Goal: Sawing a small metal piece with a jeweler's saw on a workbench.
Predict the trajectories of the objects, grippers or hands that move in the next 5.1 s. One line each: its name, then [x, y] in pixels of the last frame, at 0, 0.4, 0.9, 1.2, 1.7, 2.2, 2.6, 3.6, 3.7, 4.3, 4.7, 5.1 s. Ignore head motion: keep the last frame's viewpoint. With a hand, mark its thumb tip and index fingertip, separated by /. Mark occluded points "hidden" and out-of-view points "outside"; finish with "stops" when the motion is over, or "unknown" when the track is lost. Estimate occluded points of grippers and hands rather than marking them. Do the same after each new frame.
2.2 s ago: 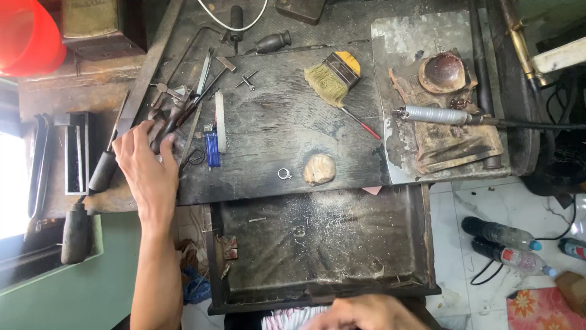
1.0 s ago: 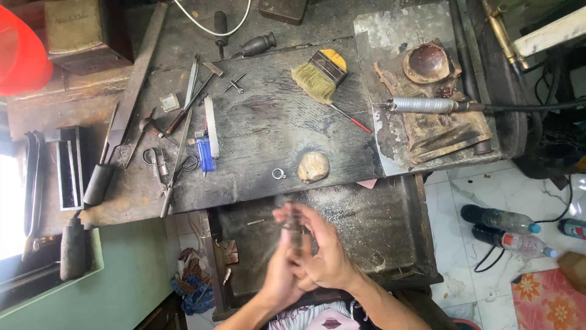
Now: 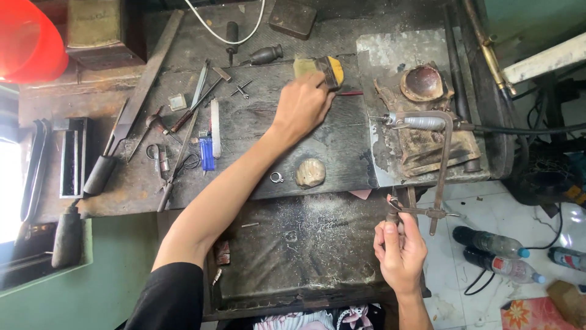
jeweler's saw: [419, 179] [409, 185] [387, 174] [345, 188] [319, 186] [322, 182] [320, 192] [312, 196] [313, 195] [309, 194] [309, 192] [308, 183]
small silver ring: [276, 177] [276, 177] [295, 179] [310, 170] [307, 162] stops
yellow paintbrush: [320, 72] [307, 73] [302, 76] stops
red-handled needle file: [337, 93] [319, 89] [307, 93] stops
left hand: [329, 91]/[320, 89] [306, 111]/[302, 97] [295, 187]/[296, 176] [307, 182]/[314, 171] [305, 173]/[306, 169] [305, 172]/[306, 167] [307, 174]/[305, 170] [304, 173]/[298, 175] [303, 172]/[297, 174] [296, 175]/[312, 165] [296, 175]/[313, 163] [301, 174]/[295, 176]
right hand: [385, 225]/[387, 202] [379, 228]/[392, 198] [366, 238]/[385, 198] [346, 243]/[344, 229] [329, 234]/[331, 213] [324, 228]/[326, 210] [328, 240]/[331, 220] [325, 244]/[327, 221] [325, 243]/[327, 222] [324, 242]/[325, 220] [323, 240]/[325, 219] [323, 231]/[324, 208]

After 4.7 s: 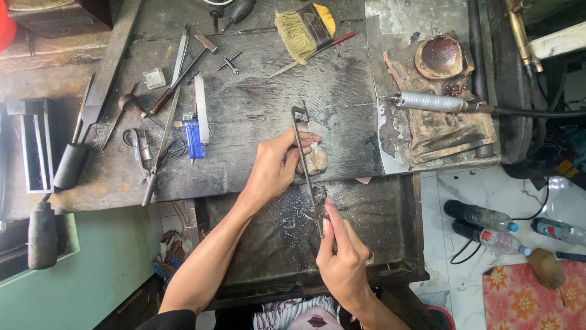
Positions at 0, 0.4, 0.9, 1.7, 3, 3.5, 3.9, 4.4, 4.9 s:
jeweler's saw: [309, 174] [309, 163] [313, 156] [321, 172] stops
left hand: [294, 153]/[314, 140] [300, 152]/[294, 155] [306, 149]/[302, 151] [306, 146]/[305, 147] [305, 151]/[303, 151] [306, 150]/[304, 149] [305, 152]/[308, 146] [305, 152]/[305, 150] [307, 154]/[304, 152]
right hand: [326, 226]/[328, 203] [325, 215]/[327, 191] [323, 211]/[327, 186] [329, 228]/[333, 207] [329, 231]/[332, 209] [326, 231]/[332, 212] [332, 228]/[336, 206] stops

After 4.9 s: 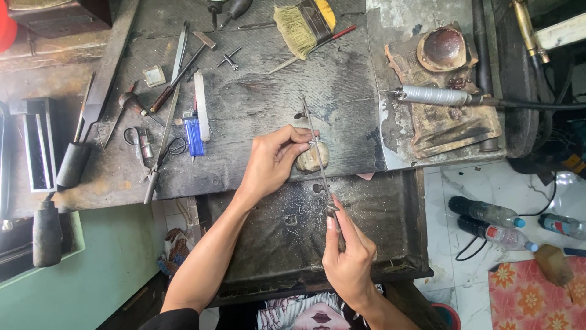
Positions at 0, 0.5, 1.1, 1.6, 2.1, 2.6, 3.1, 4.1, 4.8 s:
jeweler's saw: [321, 167] [312, 170] [312, 152] [326, 176] [322, 159] [324, 168] [325, 171] [325, 165] [319, 168]
right hand: [330, 223]/[333, 201] [330, 224]/[333, 199] [328, 218]/[332, 194] [334, 233]/[339, 218] [330, 217]/[332, 195] [331, 226]/[335, 201] [335, 230]/[336, 207] [338, 226]/[341, 207] [333, 227]/[336, 204]

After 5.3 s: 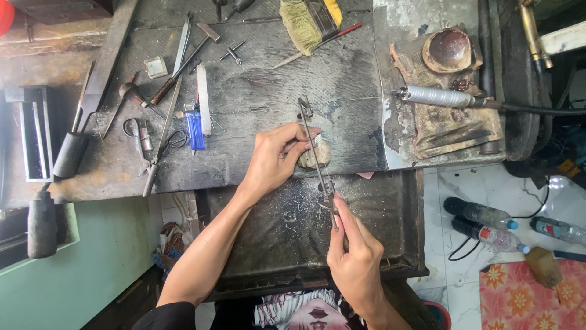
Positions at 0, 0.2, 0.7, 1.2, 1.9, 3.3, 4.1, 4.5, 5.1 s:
jeweler's saw: [318, 166] [316, 166] [325, 159] [331, 167] [334, 158] [322, 164] [319, 158] [323, 148] [325, 164]
left hand: [307, 146]/[300, 149] [306, 145]/[300, 151] [308, 144]/[304, 146] [308, 144]/[305, 144] [311, 145]/[310, 137] [310, 143]/[305, 146] [308, 144]/[300, 150] [310, 143]/[304, 145] [310, 142]/[304, 144]
right hand: [336, 226]/[338, 198] [334, 224]/[337, 198] [334, 216]/[338, 194] [341, 229]/[342, 206] [342, 221]/[344, 197] [336, 222]/[340, 200] [337, 216]/[338, 190] [335, 206]/[337, 185] [341, 226]/[346, 205]

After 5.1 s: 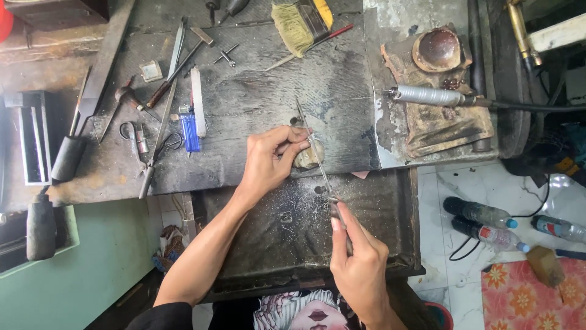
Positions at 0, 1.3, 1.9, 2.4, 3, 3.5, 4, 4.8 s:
jeweler's saw: [320, 166] [328, 158] [315, 155] [316, 152] [314, 150] [321, 166] [316, 151] [319, 161]
right hand: [336, 227]/[341, 205] [340, 221]/[346, 201] [327, 211]/[333, 193] [329, 209]/[335, 191] [323, 207]/[329, 187] [329, 226]/[335, 206] [328, 208]/[333, 192] [330, 221]/[333, 199]

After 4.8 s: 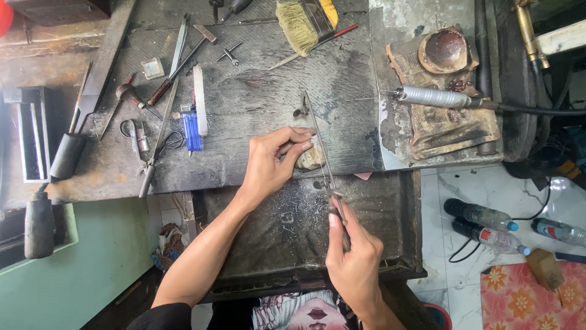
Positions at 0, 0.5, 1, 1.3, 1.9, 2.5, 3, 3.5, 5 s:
jeweler's saw: [323, 161] [317, 154] [317, 153] [322, 166] [347, 157] [341, 159] [343, 159] [339, 161] [332, 164]
right hand: [333, 222]/[336, 200] [330, 212]/[334, 190] [332, 211]/[337, 192] [337, 227]/[342, 208] [345, 221]/[347, 199] [333, 213]/[338, 196] [332, 212]/[353, 183] [336, 227]/[336, 212] [342, 218]/[344, 199]

